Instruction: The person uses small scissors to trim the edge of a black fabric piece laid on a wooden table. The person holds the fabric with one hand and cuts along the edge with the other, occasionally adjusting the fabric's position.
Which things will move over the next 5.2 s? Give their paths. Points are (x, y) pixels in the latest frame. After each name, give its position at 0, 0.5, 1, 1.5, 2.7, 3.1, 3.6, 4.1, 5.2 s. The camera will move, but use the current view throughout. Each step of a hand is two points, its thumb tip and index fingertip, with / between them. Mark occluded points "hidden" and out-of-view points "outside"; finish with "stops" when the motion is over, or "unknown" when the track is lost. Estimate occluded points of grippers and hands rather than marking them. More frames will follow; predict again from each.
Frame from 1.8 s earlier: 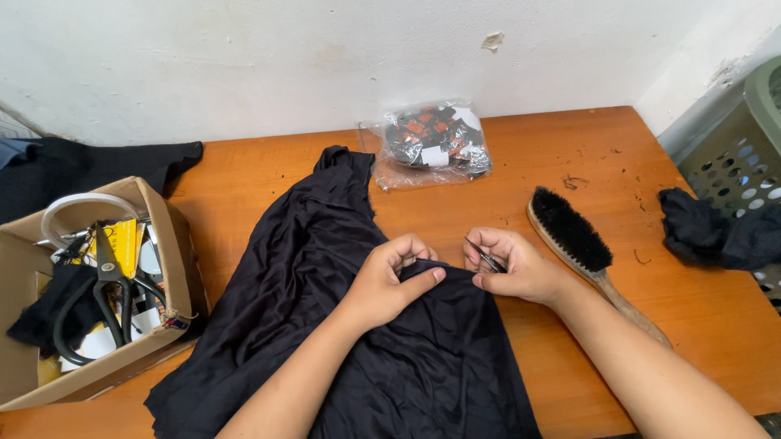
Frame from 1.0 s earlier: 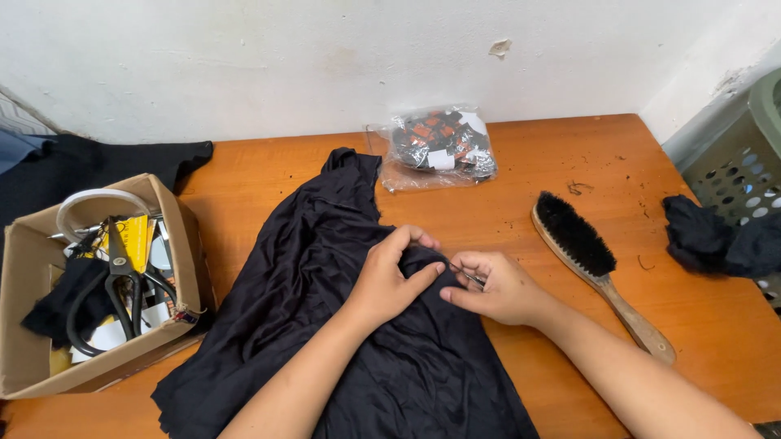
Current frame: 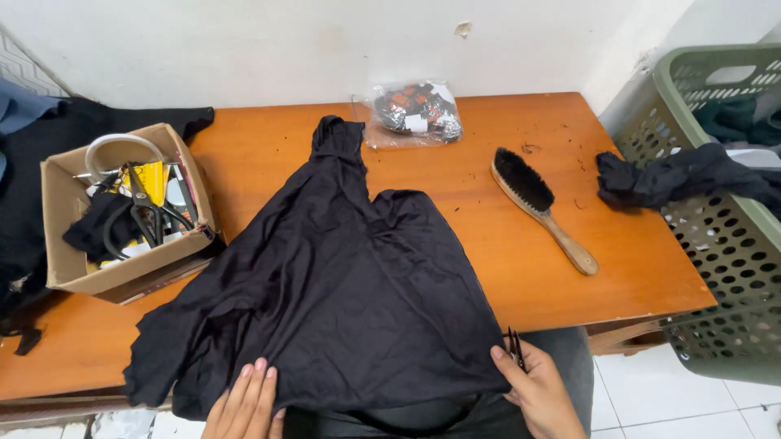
black fabric piece: (336, 299) (339, 293) (342, 281) (339, 269) (333, 251) (330, 253) (329, 251) (326, 255) (324, 255)
small thread snips: (516, 351) (523, 370) (518, 374) (509, 373) (493, 377) (495, 377) (495, 374) (493, 376) (471, 367)
left hand: (277, 408)/(272, 369) (412, 308)/(408, 279) (426, 224)/(416, 185) (479, 322)/(471, 266) (468, 340)/(451, 260) (471, 337)/(447, 257) (446, 294)/(447, 257) (455, 286)/(458, 286) (452, 282)/(453, 282)
right hand: (495, 344)/(503, 359) (499, 364)/(519, 387) (494, 373)/(496, 377) (488, 373)/(485, 374) (497, 361)/(480, 392) (496, 361)/(486, 395) (495, 355)/(486, 389) (494, 357)/(483, 391) (475, 356)/(457, 385)

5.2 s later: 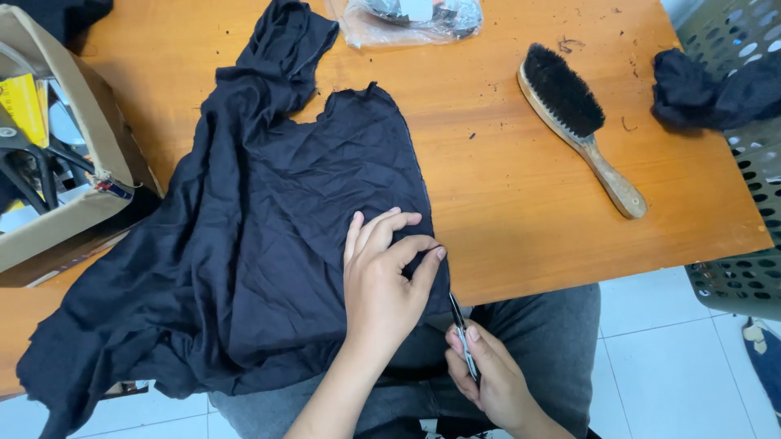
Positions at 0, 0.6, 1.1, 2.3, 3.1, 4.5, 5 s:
black fabric piece: (262, 234) (291, 237) (293, 238) (278, 239) (274, 237) stops
small thread snips: (464, 338) (518, 343) (495, 329) (483, 325) (481, 330) (483, 341) (485, 340)
left hand: (439, 250)/(440, 249) (531, 328)/(535, 331) (485, 271)/(482, 273) (471, 293)/(467, 275) (458, 288)/(450, 285) (449, 284)/(447, 282) (448, 281)/(447, 279)
right hand: (468, 326)/(449, 358) (532, 349)/(491, 323) (509, 331)/(466, 311) (494, 334)/(460, 320) (491, 328)/(457, 325) (495, 336)/(482, 324) (491, 330)/(468, 314)

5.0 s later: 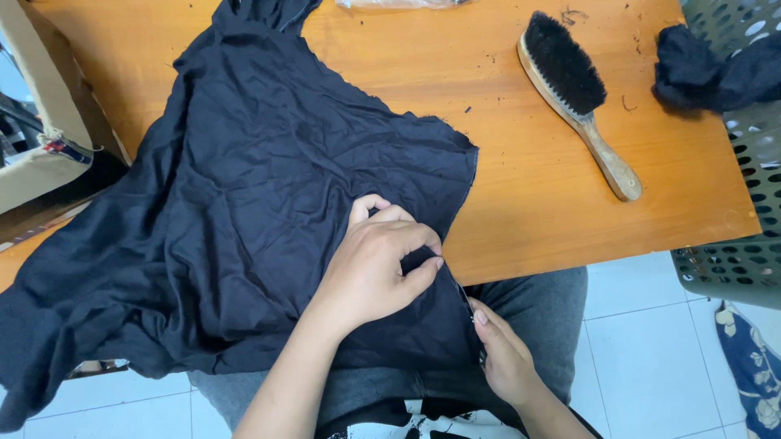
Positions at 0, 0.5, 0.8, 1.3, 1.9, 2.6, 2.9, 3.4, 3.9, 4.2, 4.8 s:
left hand: (438, 260)/(437, 258) (437, 262)/(435, 260) (436, 261)/(434, 261) (435, 260)/(434, 258) (436, 261)/(435, 259) (433, 258)/(432, 259) (433, 259)/(431, 259) (433, 259)/(431, 259) (434, 260)/(433, 258) (437, 263)/(435, 261) (442, 271)/(442, 275)
right hand: (479, 311)/(456, 295) (479, 311)/(461, 295) (478, 310)/(459, 296) (479, 311)/(452, 296) (479, 306)/(454, 292) (477, 310)/(457, 295) (473, 306)/(442, 295) (474, 309)/(449, 295) (480, 310)/(456, 293) (477, 306)/(445, 290) (474, 307)/(441, 322)

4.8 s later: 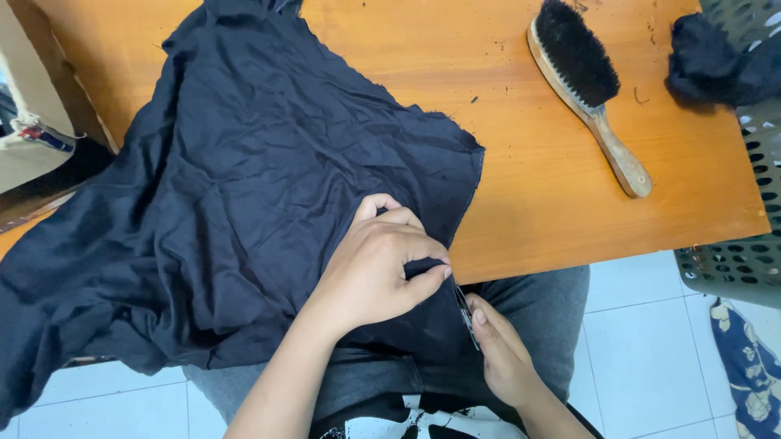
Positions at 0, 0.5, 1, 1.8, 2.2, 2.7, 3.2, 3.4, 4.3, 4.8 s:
small thread snips: (466, 315) (465, 309) (465, 314) (467, 311) (464, 307) (463, 304) (464, 304) (464, 304) stops
right hand: (478, 305)/(443, 320) (473, 305)/(429, 302) (474, 302)/(434, 301) (474, 307)/(441, 288) (473, 305)/(441, 289) (474, 300)/(439, 292) (474, 301)/(438, 290) (474, 299)/(437, 291) (474, 301)/(444, 290) (469, 296)/(430, 298)

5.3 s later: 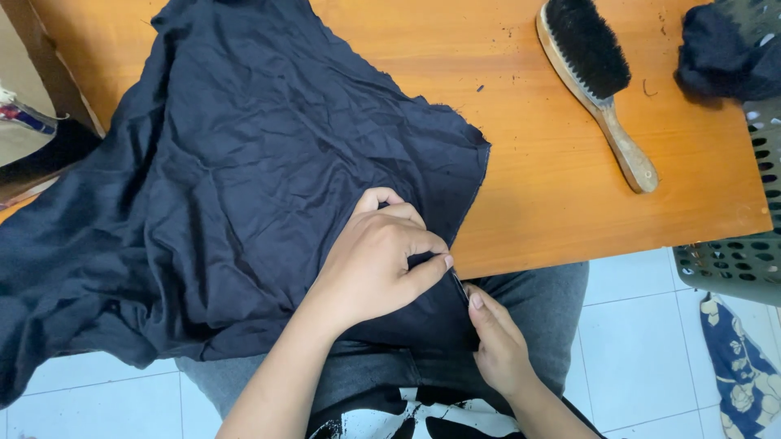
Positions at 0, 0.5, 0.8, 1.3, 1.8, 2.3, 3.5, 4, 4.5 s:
small thread snips: (463, 295) (468, 310) (467, 308) (468, 306) (471, 297) (501, 292) (508, 304) (491, 304) (496, 313)
left hand: (448, 258)/(447, 266) (452, 271)/(450, 281) (453, 269)/(451, 277) (452, 269)/(450, 276) (454, 269)/(454, 277) (454, 268)/(454, 273) (470, 345)/(455, 300) (458, 302)/(449, 312) (417, 288)/(457, 293)
right hand: (476, 293)/(436, 285) (479, 310)/(456, 289) (477, 298)/(436, 287) (480, 295)/(440, 311) (487, 297)/(452, 308) (517, 289)/(482, 297) (514, 324)/(484, 297) (506, 316)/(469, 296) (478, 326)/(477, 320)

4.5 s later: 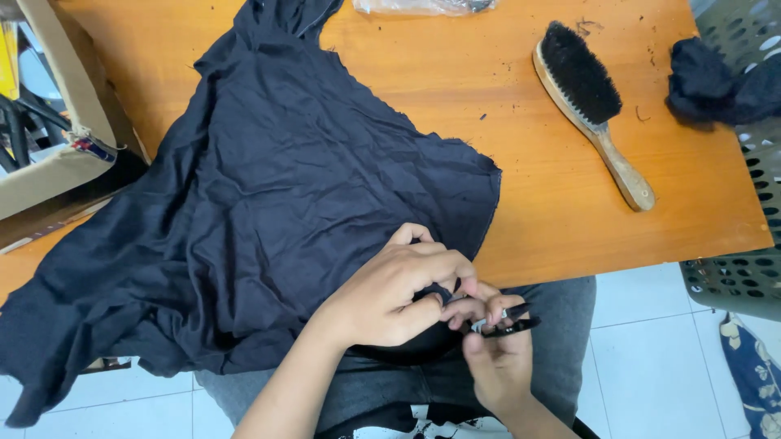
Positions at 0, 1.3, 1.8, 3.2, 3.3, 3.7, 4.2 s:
black fabric piece: (266, 216) (287, 208) stops
small thread snips: (503, 322) (541, 325) (539, 324) (492, 361) stops
left hand: (429, 295)/(466, 300) (502, 357)/(492, 388) (423, 322)/(449, 289) (480, 331)/(447, 299) stops
right hand: (486, 334)/(485, 329) (483, 341)/(519, 333) (485, 336)/(514, 332) (501, 346)/(460, 353) (501, 344)/(465, 365) (499, 342)/(458, 348) (495, 341)/(456, 342)

